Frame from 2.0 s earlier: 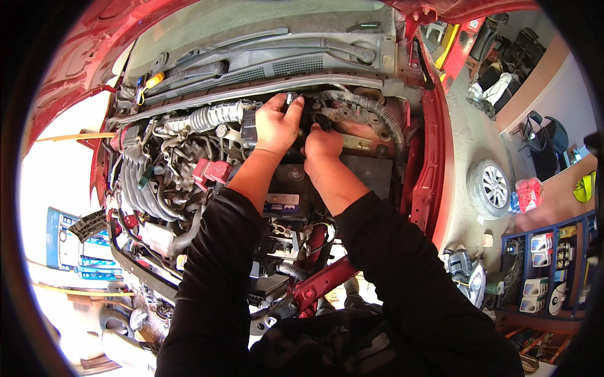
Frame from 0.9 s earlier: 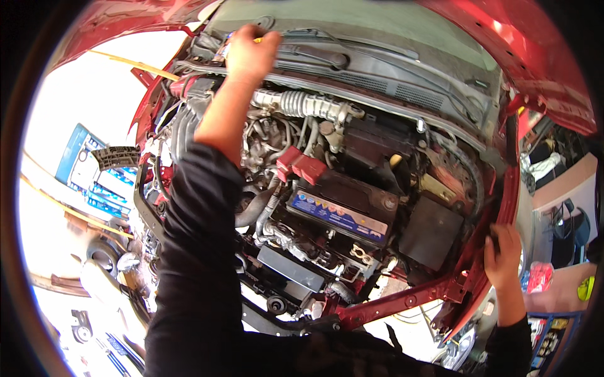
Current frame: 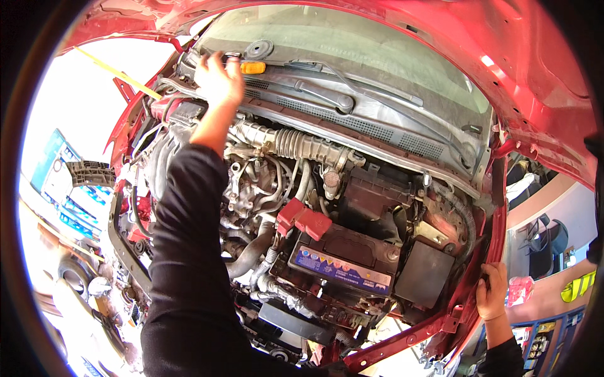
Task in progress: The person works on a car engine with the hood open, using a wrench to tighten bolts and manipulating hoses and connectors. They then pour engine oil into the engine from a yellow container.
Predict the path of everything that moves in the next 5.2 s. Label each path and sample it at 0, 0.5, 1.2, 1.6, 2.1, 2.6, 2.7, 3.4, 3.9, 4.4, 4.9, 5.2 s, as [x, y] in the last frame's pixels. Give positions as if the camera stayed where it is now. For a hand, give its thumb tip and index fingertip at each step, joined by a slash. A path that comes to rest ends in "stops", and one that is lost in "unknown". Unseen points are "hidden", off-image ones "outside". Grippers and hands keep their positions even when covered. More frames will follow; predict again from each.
wiring harness with black connector: [428, 183] [425, 179] [419, 175] [431, 185] [434, 182] [436, 182] [438, 182] [448, 186] [448, 185] [454, 181] stops
left hand: [239, 60]/[224, 51] [415, 197]/[409, 185] [427, 184]/[415, 175] [407, 227]/[421, 211] [408, 221]/[404, 217] [404, 209]/[399, 205] [405, 209]/[400, 204] [408, 205]/[403, 204] [406, 209]/[403, 205] [406, 219]/[402, 209] [394, 232]/[401, 206] [396, 231]/[402, 208]
right hand: [482, 284]/[485, 268] [482, 277]/[484, 264] [411, 182]/[413, 172] [433, 181]/[428, 172] [434, 179]/[430, 171] [439, 182]/[436, 170] [442, 179]/[437, 169] [447, 183]/[448, 180] [448, 179]/[444, 177] [455, 175]/[450, 171] stops

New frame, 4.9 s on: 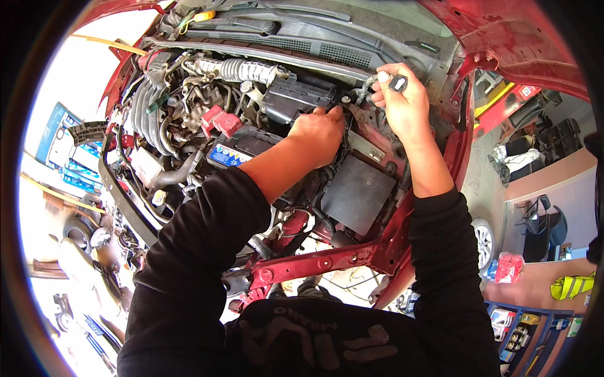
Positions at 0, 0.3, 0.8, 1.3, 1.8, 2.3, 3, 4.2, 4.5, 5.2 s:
wiring harness with black connector: [380, 80] [376, 81] [370, 82] [371, 85] [335, 117] [333, 84] [339, 95] [338, 86] [334, 85] [315, 81]
left hand: [324, 144]/[336, 120] [327, 143]/[337, 122] [338, 144]/[345, 114] [348, 151]/[348, 117] [355, 96]/[354, 85] [310, 73]/[309, 77] [329, 97]/[316, 91] [312, 89]/[317, 83] [308, 86]/[316, 75] [261, 70]/[263, 62]
right hand: [379, 73]/[377, 74] [374, 75]/[372, 76] [366, 77]/[362, 75] [369, 80]/[364, 73] [338, 102]/[329, 84] [361, 103]/[355, 86] [357, 102]/[354, 94] [360, 97]/[357, 88] stops

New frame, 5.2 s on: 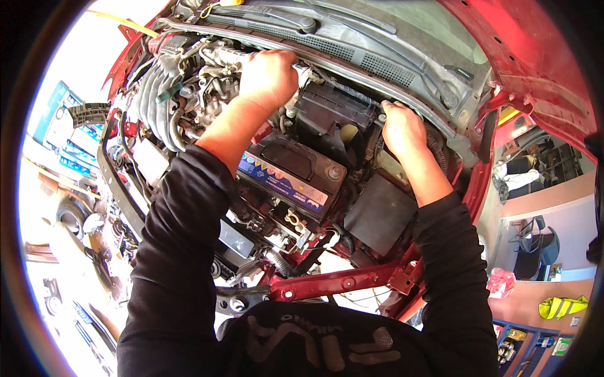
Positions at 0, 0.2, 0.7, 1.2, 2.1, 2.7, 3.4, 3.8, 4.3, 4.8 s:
wiring harness with black connector: [349, 90] [348, 91] [323, 79] [324, 86] [324, 87] [327, 81] [330, 79] [335, 84] [332, 87] [329, 86]
left hand: [293, 70]/[295, 62] [294, 67]/[293, 66] [308, 80]/[295, 68] [313, 80]/[303, 74] [312, 80]/[311, 82] [318, 74]/[310, 79] [320, 73]/[321, 77] [322, 81]/[324, 76] stops
right hand: [392, 114]/[385, 104] [392, 116]/[386, 103] [345, 99]/[344, 81] [339, 97]/[335, 87] [337, 98]/[332, 85] [344, 97]/[335, 79] [332, 94]/[340, 67] [342, 95]/[345, 89] [338, 99]/[342, 93] [336, 97]/[340, 93]

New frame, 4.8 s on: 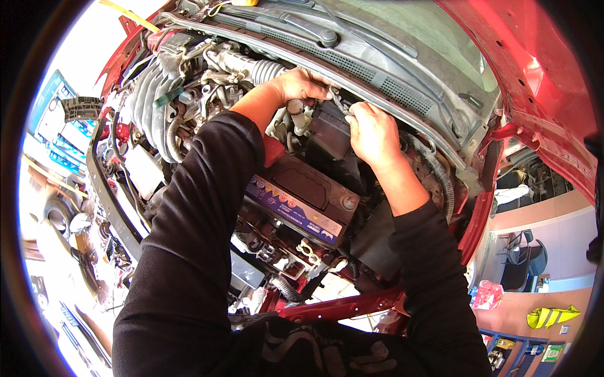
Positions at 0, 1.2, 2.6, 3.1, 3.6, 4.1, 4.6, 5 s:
wiring harness with black connector: [341, 105] [341, 101] [337, 98] [357, 112] [362, 111] stops
left hand: [331, 97]/[334, 91] [331, 96]/[336, 88] [333, 95]/[338, 87] [321, 80]/[321, 83] [307, 77]/[299, 76] [305, 110]/[308, 96] [309, 108]/[309, 93] [312, 104]/[298, 93]
right hand: [350, 118]/[354, 115] [345, 113]/[357, 104] [331, 111]/[341, 82] [401, 171]/[404, 142] [452, 245]/[454, 234] [455, 238]/[455, 230] stops

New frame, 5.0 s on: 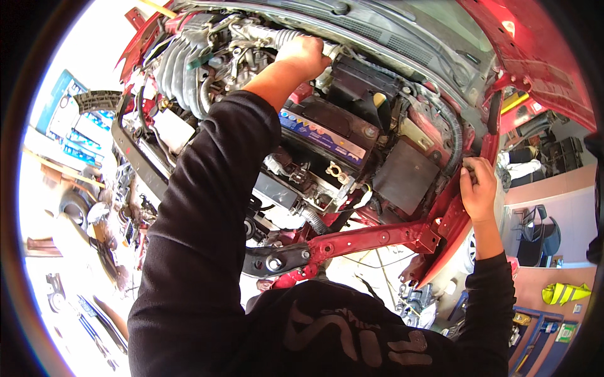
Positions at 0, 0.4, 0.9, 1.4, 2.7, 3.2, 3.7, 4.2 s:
left hand: [330, 61]/[317, 54] [330, 65]/[328, 47] [363, 114]/[366, 107] [365, 114]/[364, 107] [339, 258]/[335, 240] [340, 258]/[334, 240] [340, 258]/[335, 243] [344, 269]/[339, 254]
right hand: [466, 170]/[466, 163] [464, 169]/[465, 162] [466, 169]/[468, 162] [465, 169]/[468, 162] [442, 118]/[434, 104] [437, 121]/[430, 112] [430, 119]/[432, 115] [368, 193]/[367, 161]

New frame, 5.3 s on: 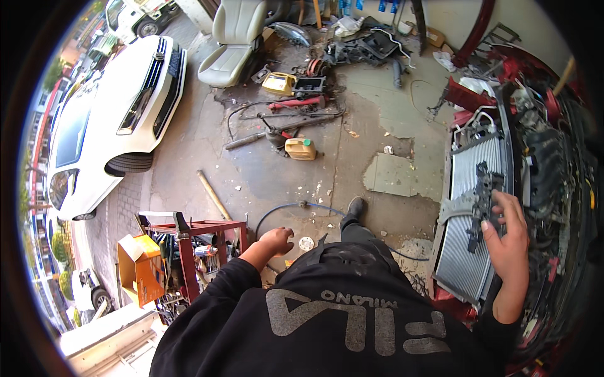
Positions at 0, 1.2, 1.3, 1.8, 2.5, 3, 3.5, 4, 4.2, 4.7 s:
yellow oil jug with green cap: [300, 149] [302, 146] [302, 150] [294, 159] [302, 127] [329, 123] [357, 110] [350, 100] [351, 99] [413, 75]
metal radiator cap with yellow label: [528, 239] [528, 239] [528, 239] [528, 239] [528, 239] [527, 239] [528, 241] [539, 249] [550, 278] [538, 296]
left hand: [290, 245]/[288, 236] [295, 155]/[294, 151] [291, 161]/[291, 158] [282, 163]/[283, 163] [292, 129]/[288, 123] [318, 123]/[313, 117] [343, 110]/[338, 104] [341, 100]/[337, 94] [339, 98]/[338, 92] [398, 52]/[397, 51]
right hand: [488, 225]/[495, 194] [339, 301]/[346, 299] [332, 298]/[339, 301] [341, 267]/[347, 269] [524, 240]/[521, 255] [516, 237]/[512, 249] [509, 255]/[517, 252] [522, 257]/[529, 261] [536, 282]/[539, 292] [531, 298]/[528, 309]

